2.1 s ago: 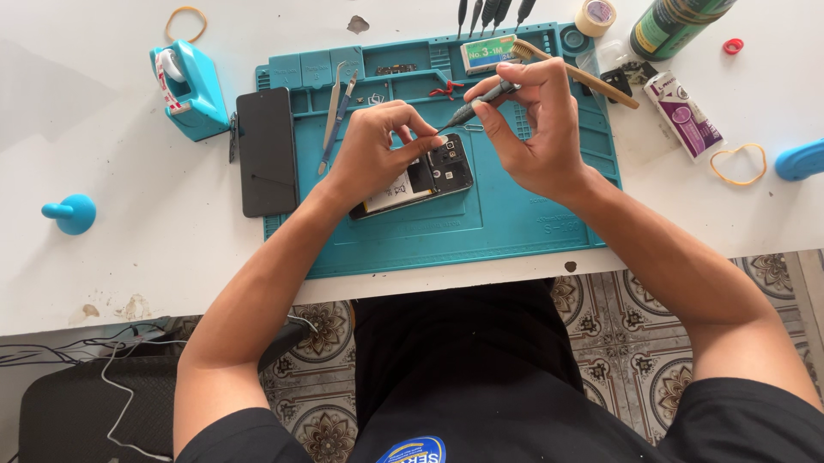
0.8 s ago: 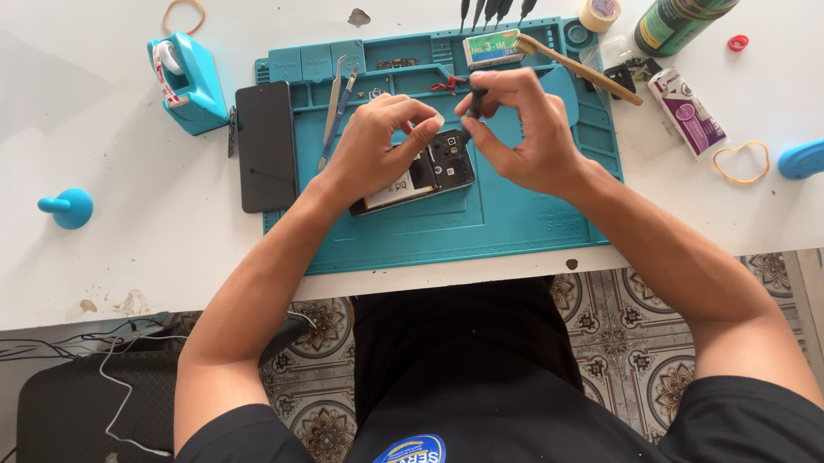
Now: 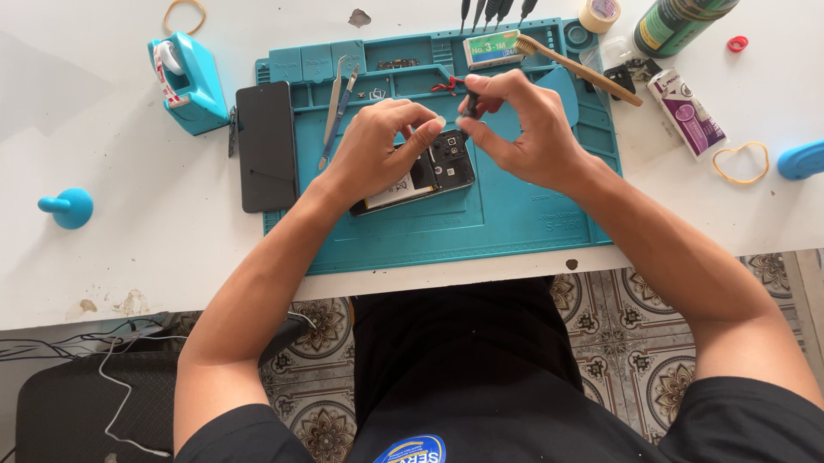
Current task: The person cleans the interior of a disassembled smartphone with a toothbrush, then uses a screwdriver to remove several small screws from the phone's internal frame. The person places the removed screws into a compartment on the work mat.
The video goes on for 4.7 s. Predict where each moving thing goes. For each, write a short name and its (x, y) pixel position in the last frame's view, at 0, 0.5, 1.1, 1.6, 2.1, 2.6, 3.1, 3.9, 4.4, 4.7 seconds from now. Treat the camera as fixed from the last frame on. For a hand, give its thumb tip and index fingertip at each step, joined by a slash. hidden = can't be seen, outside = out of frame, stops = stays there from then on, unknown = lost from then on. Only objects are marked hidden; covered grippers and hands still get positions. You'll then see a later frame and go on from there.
black precision screwdriver: (470, 107) (465, 115) (467, 114) (470, 108) (465, 116) (467, 115) (478, 103) (514, 52) (513, 57) (492, 86)
left hand: (444, 128)/(436, 132) (441, 125)/(434, 125) (440, 124)/(431, 129) (456, 210)/(441, 118) (450, 210)/(446, 123) (441, 197)/(443, 129) (449, 194)/(437, 128) (430, 140)/(369, 99) (393, 234)/(386, 92) (408, 233)/(380, 86)
right hand: (463, 123)/(468, 83) (472, 128)/(476, 99) (477, 128)/(484, 104) (472, 135)/(481, 103) (465, 145)/(458, 98) (464, 135)/(465, 101) (467, 116)/(484, 75) (509, 57)/(525, 25) (518, 52)/(548, 20) (496, 83)/(520, 43)

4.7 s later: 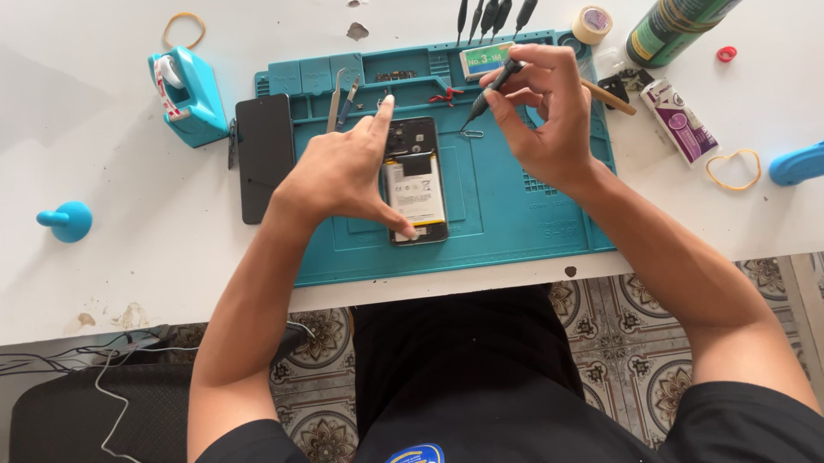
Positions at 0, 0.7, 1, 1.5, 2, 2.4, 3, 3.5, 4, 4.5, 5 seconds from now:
black precision screwdriver: (488, 96) (464, 139) (441, 175) (436, 183) (438, 183) (435, 188) (414, 224) (407, 216) (418, 211) stops
opened smartphone with exposed battery: (415, 180) (432, 174) stops
left hand: (407, 242)/(377, 97) (401, 92)/(392, 102) (433, 153)/(403, 137) (424, 206)/(424, 107) (424, 204)/(426, 107) (422, 204)/(424, 107) (426, 206)/(423, 107) (424, 205)/(420, 110) (427, 201)/(425, 105) (424, 203)/(424, 105) (427, 207)/(422, 109)
right hand: (492, 93)/(515, 55) (475, 128)/(492, 93) (454, 170)/(465, 136) (449, 176)/(460, 143) (450, 178)/(460, 143) (447, 191)/(455, 162) (443, 243)/(410, 231) (434, 232)/(407, 216) (441, 225)/(411, 213) stops

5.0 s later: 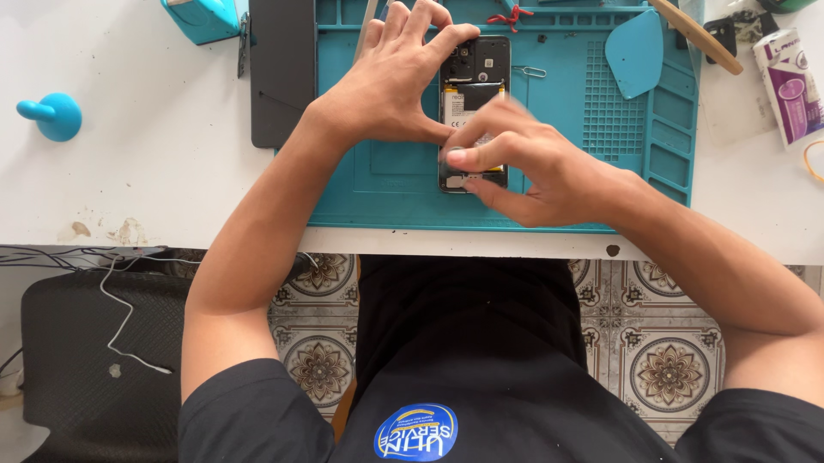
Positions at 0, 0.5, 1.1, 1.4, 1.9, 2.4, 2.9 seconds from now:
right hand: (472, 181)/(451, 162) (484, 169)/(457, 158) (471, 182)/(467, 141) (466, 181)/(459, 143) (469, 185)/(457, 151) (468, 189)/(454, 162) (472, 196)/(456, 167)

